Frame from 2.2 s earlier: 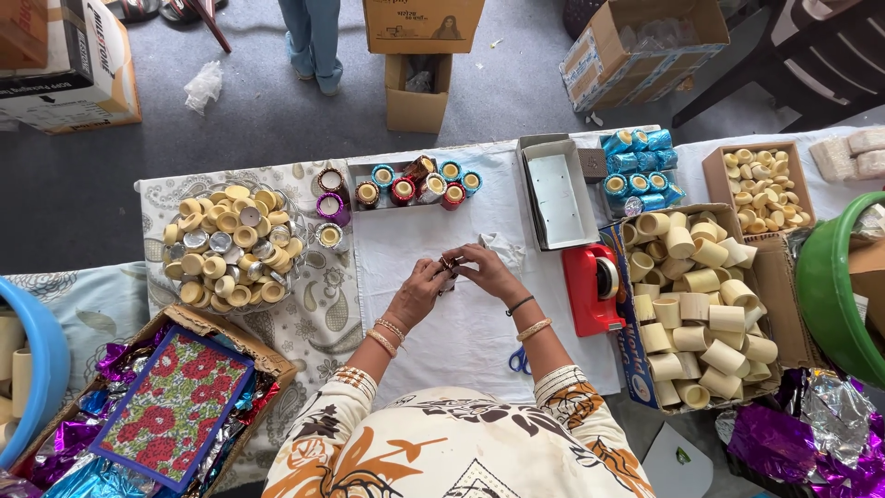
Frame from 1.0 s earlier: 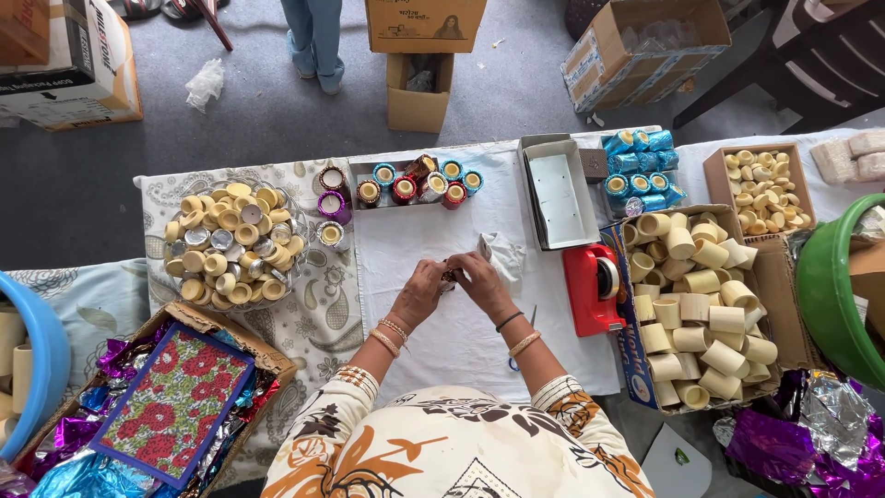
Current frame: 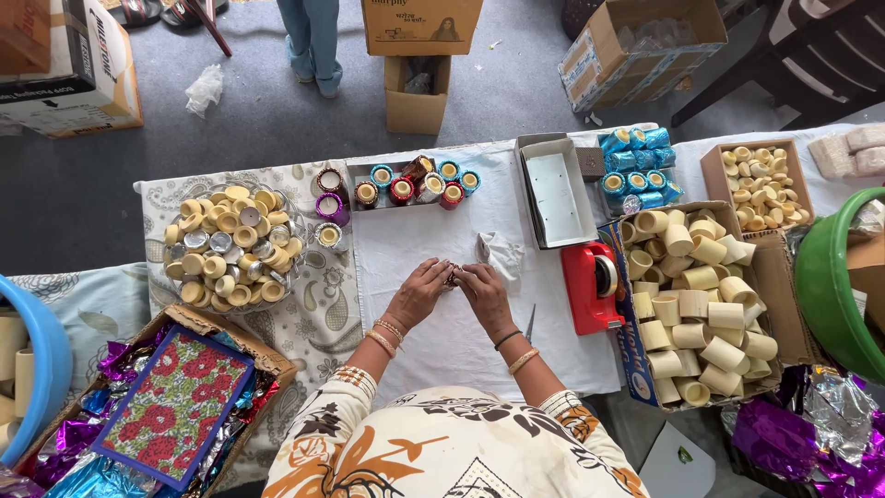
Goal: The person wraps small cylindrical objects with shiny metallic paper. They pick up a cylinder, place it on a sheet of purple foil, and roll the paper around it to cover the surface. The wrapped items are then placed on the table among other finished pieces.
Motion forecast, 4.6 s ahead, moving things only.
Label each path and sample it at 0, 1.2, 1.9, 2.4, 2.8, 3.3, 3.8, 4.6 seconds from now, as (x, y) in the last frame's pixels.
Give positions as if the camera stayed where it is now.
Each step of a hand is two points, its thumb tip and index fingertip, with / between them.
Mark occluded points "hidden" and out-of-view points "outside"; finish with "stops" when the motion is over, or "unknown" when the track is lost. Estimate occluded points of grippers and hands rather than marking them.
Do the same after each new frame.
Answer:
right hand: (459, 281)/(455, 268) (456, 273)/(446, 265) (455, 271)/(451, 256) (452, 277)/(455, 270) (455, 297)/(453, 275) (456, 297)/(453, 273) (469, 291)/(460, 270) (616, 305)/(626, 295)

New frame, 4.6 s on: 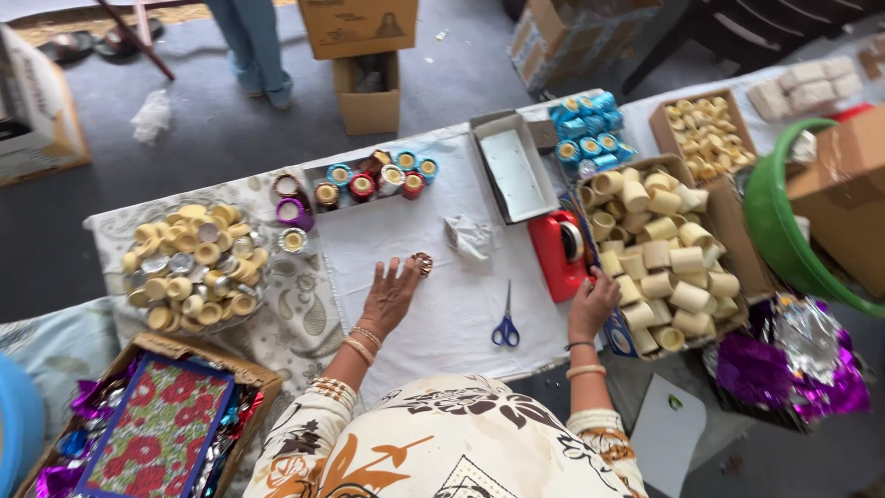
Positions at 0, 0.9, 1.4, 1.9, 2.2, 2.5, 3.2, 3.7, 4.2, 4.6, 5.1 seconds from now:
copper-brown foil-wrapped cylinder: (420, 264) (420, 268) (420, 269) (421, 268) (420, 269) (422, 267) (436, 262) (431, 266) (409, 251) (407, 256) (410, 249)
left hand: (401, 282)/(416, 260) (405, 283)/(418, 264) (404, 286)/(418, 265) (407, 287)/(417, 264) (408, 289)/(416, 268) (411, 290)/(417, 276) (428, 258)/(425, 254) (431, 276)/(423, 249) (397, 262)/(387, 244) (401, 266)/(401, 240) (402, 249)/(399, 236)
right hand: (584, 279)/(591, 268) (593, 285)/(596, 281) (557, 310)/(559, 310) (427, 260)/(428, 260) (423, 261)/(423, 261) (422, 265)/(426, 248) (439, 260)/(442, 253) (428, 264)/(432, 258) (428, 256)/(432, 237) (400, 272)/(408, 233) (415, 252)/(412, 233)

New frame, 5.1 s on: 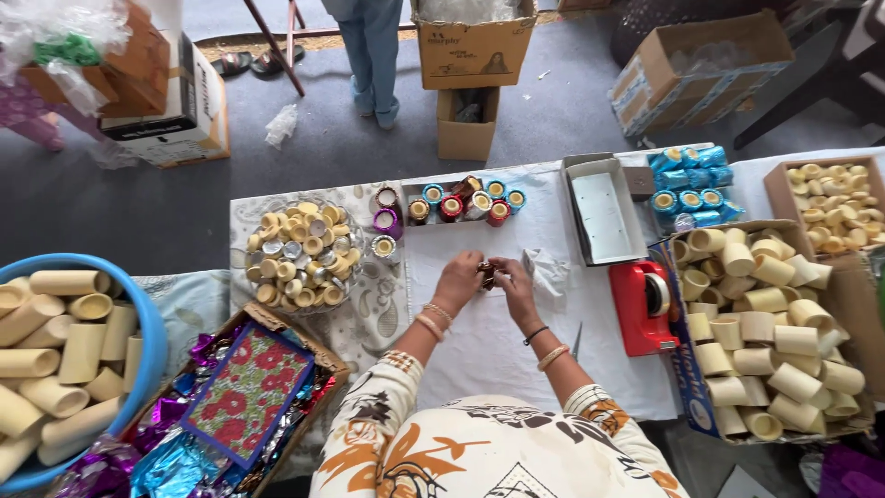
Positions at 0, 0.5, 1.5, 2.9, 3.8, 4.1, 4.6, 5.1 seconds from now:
left hand: (480, 272)/(480, 260) (480, 273)/(481, 262) (477, 282)/(481, 274) (475, 288)/(476, 277) (477, 291)/(474, 287) stops
right hand: (492, 277)/(492, 259) (492, 268)/(491, 263) (489, 280)/(488, 275) (486, 292)/(487, 287) (491, 271)/(488, 267) stops

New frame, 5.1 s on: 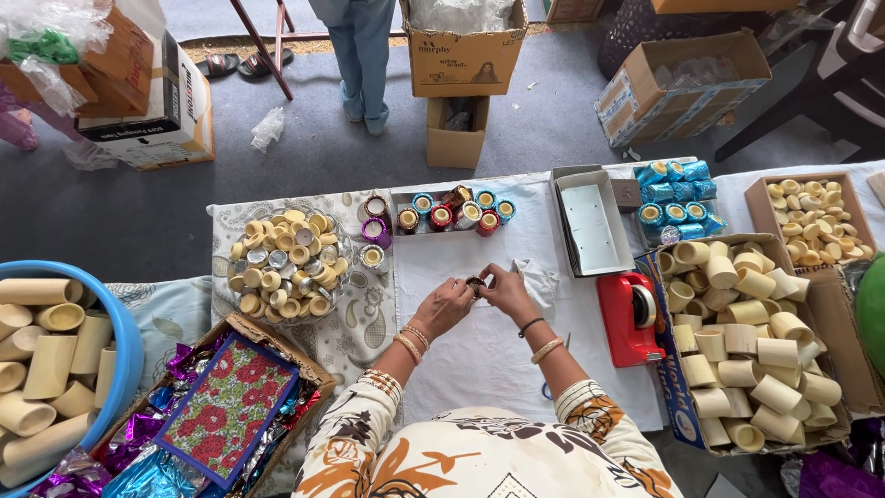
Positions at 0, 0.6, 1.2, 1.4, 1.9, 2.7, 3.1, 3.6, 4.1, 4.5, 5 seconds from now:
left hand: (470, 299)/(467, 295) (471, 302)/(473, 290) (470, 298)/(480, 285) (468, 296)/(479, 285) (477, 280)/(471, 275) (479, 284)/(476, 282) (471, 282)/(467, 277) (473, 280)/(468, 280) (471, 305)/(471, 297) (461, 295)/(473, 286) (468, 303)/(472, 291)

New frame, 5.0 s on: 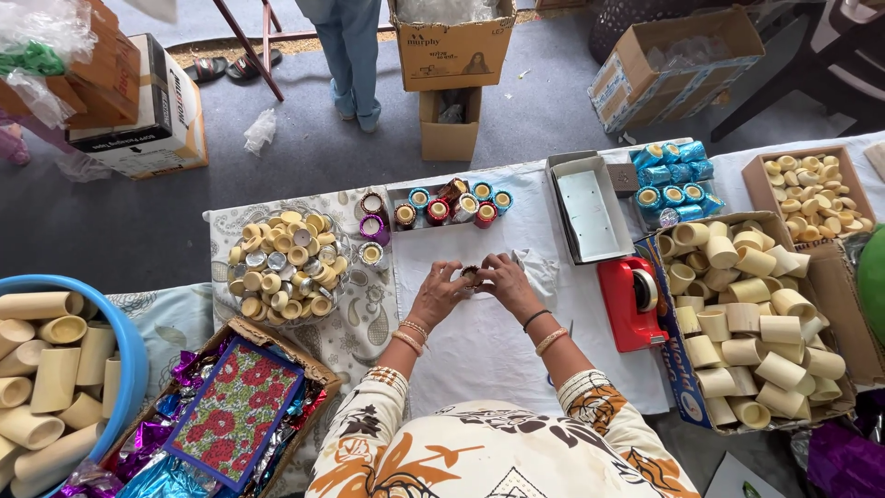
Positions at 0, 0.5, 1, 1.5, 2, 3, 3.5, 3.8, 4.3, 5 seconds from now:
small round silver-topped cap: hidden hidden hidden hidden hidden hidden hidden (346, 273) (471, 280) (470, 282)
left hand: (466, 295)/(469, 283) (462, 292)/(471, 281) (466, 290)/(469, 284) (465, 291)/(465, 281) (468, 276)/(464, 266) (435, 284)/(429, 273) (310, 285)/(301, 278) (351, 276)/(344, 277) (473, 292)/(465, 283) (474, 293)/(470, 265)
right hand: (477, 290)/(475, 282) (476, 293)/(475, 283) (478, 290)/(474, 274) (485, 279)/(481, 267) (474, 269)/(477, 267) (473, 275)/(478, 268) (549, 301)/(557, 281) (546, 301)/(555, 285) (537, 303)/(546, 276) (488, 292)/(483, 281)

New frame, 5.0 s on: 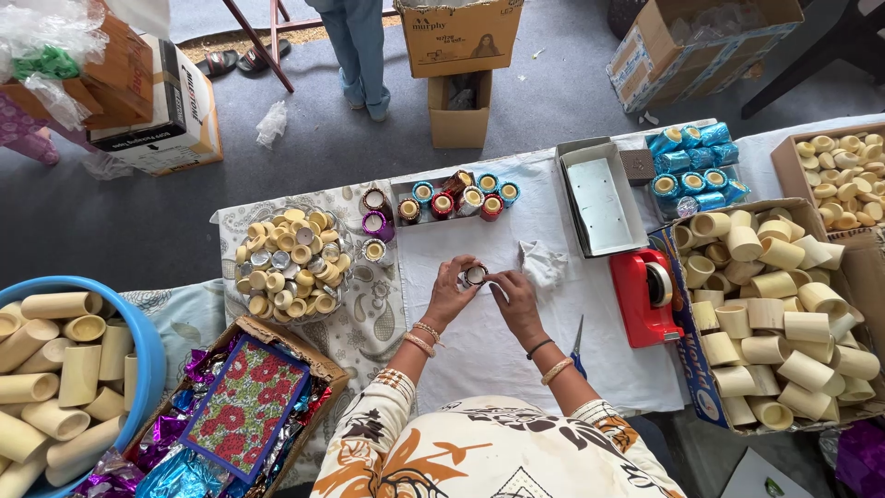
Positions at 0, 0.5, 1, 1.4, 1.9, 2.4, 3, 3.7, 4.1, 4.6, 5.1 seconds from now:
copper-brown foil-wrapped cylinder: (473, 278) (475, 278) (477, 277) (477, 274) (478, 276) (476, 278) (400, 292) (375, 279) (379, 279) stops
small round silver-topped cap: (474, 275) (475, 277) (476, 276) (477, 271) (478, 275) (475, 277) (399, 290) (374, 278) (378, 278) stops
left hand: (478, 286)/(474, 258) (470, 278)/(474, 264) (469, 276)/(468, 257) (468, 272)/(472, 257) (470, 277)/(466, 262) (482, 292)/(468, 261) (413, 298)/(391, 280) (389, 282)/(364, 269) (392, 283)/(367, 266) (397, 285)/(360, 255) (399, 287)/(365, 256)
right hand: (492, 286)/(487, 275) (485, 285)/(485, 279) (490, 280)/(487, 273) (488, 284)/(481, 271) (516, 292)/(514, 279) (505, 333)/(509, 308) (507, 334)/(509, 310) (508, 334)/(510, 310) stops

